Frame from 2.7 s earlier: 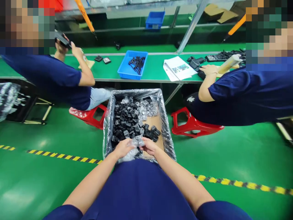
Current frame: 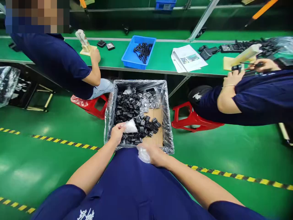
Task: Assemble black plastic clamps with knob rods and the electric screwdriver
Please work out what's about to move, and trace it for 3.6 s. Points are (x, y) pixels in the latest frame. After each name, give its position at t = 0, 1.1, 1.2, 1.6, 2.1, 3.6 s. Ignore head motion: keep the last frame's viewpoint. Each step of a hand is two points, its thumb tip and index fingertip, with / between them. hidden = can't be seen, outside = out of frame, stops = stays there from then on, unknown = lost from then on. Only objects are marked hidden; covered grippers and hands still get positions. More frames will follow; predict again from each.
wad of clear plastic bags: (144, 155) (132, 136) (133, 135) (134, 139) (139, 142) hidden
left hand: (127, 126)/(126, 124) (136, 131)/(134, 129) (134, 130)/(133, 129) (133, 133)/(134, 132) (136, 139)/(137, 138) (135, 138)/(134, 137)
right hand: (139, 152)/(138, 150) (133, 131)/(131, 127) (133, 132)/(131, 129) (136, 138)/(132, 135) (134, 133)/(135, 133) unknown

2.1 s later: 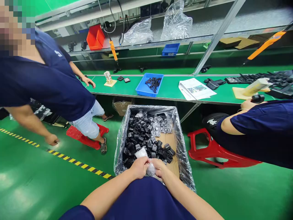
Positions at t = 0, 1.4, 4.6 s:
small clear plastic bag: (141, 153) (139, 155) (107, 98)
wad of clear plastic bags: (151, 170) hidden (106, 100)
left hand: (147, 166)/(149, 164) (146, 164)/(145, 164) (107, 95)/(108, 97)

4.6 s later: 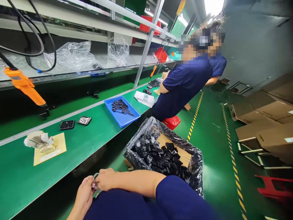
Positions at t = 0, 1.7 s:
left hand: (96, 178)/(93, 179) outside

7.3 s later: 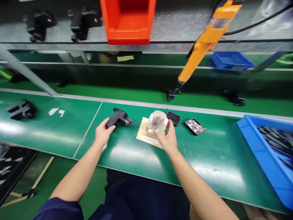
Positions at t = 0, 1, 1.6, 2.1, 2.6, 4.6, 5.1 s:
black plastic clamp body: (119, 118) (140, 152) (138, 150) (136, 143) (130, 142) (124, 146) (134, 147)
left hand: (113, 126)/(107, 119) (137, 148)/(136, 142) (140, 142)/(133, 139) (140, 149)/(134, 136) (122, 137)/(122, 134) (127, 147)/(124, 142) (139, 149)/(131, 142)
right hand: (155, 130)/(165, 120) (146, 160)/(149, 150) unknown

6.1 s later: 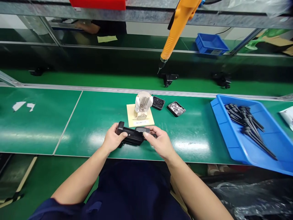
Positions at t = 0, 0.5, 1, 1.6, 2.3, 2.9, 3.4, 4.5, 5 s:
black plastic clamp body: (130, 136) (130, 134) (131, 133) (131, 135) (130, 139) (121, 136) (119, 134) (122, 137) (122, 137)
black threaded knob rod: hidden hidden hidden hidden hidden (161, 125) (160, 133) (149, 138) (149, 139)
black sliding clamp jaw: (144, 130) (139, 133) (140, 132) (139, 132) (136, 136) (123, 132) (121, 131) (124, 133) (124, 134)
left hand: (128, 132)/(122, 129) (134, 135)/(129, 128) (135, 139)/(131, 127) (129, 133)/(134, 128) (134, 147)/(132, 129) (115, 130)/(117, 126) (113, 128)/(114, 122) (116, 131)/(118, 126) (116, 132)/(118, 126)
right hand: (143, 134)/(144, 130) (135, 140)/(141, 134) (138, 139)/(135, 126) (134, 140)/(135, 123) (132, 143)/(129, 127) (176, 119)/(174, 120) (176, 129)/(174, 128) (156, 141)/(152, 133) (155, 142)/(152, 134)

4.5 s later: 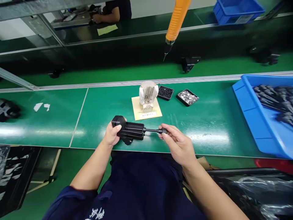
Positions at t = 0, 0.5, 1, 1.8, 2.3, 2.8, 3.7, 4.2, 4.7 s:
black plastic clamp body: (128, 130) (127, 131) (132, 132) (129, 134) (129, 135) (131, 134) (132, 134) (133, 134) (132, 131)
black threaded knob rod: (156, 131) (155, 131) (158, 133) (155, 138) (153, 140) (157, 139) (159, 137) (159, 137) (159, 131)
black sliding clamp jaw: (130, 126) (129, 127) (133, 128) (131, 130) (131, 132) (133, 131) (134, 131) (135, 131) (134, 128)
left hand: (121, 125)/(123, 120) (121, 126)/(123, 120) (128, 126)/(128, 122) (121, 126)/(126, 122) (120, 127)/(125, 122) (125, 128)/(128, 124) (128, 128)/(129, 125) (130, 130)/(130, 124) (128, 127)/(128, 122)
right hand: (163, 133)/(159, 125) (162, 134)/(159, 126) (162, 134)/(160, 123) (160, 143)/(158, 142) (157, 147)/(152, 144) (159, 141)/(156, 130) (161, 141)/(160, 132) (162, 134)/(161, 133) (163, 131)/(160, 126)

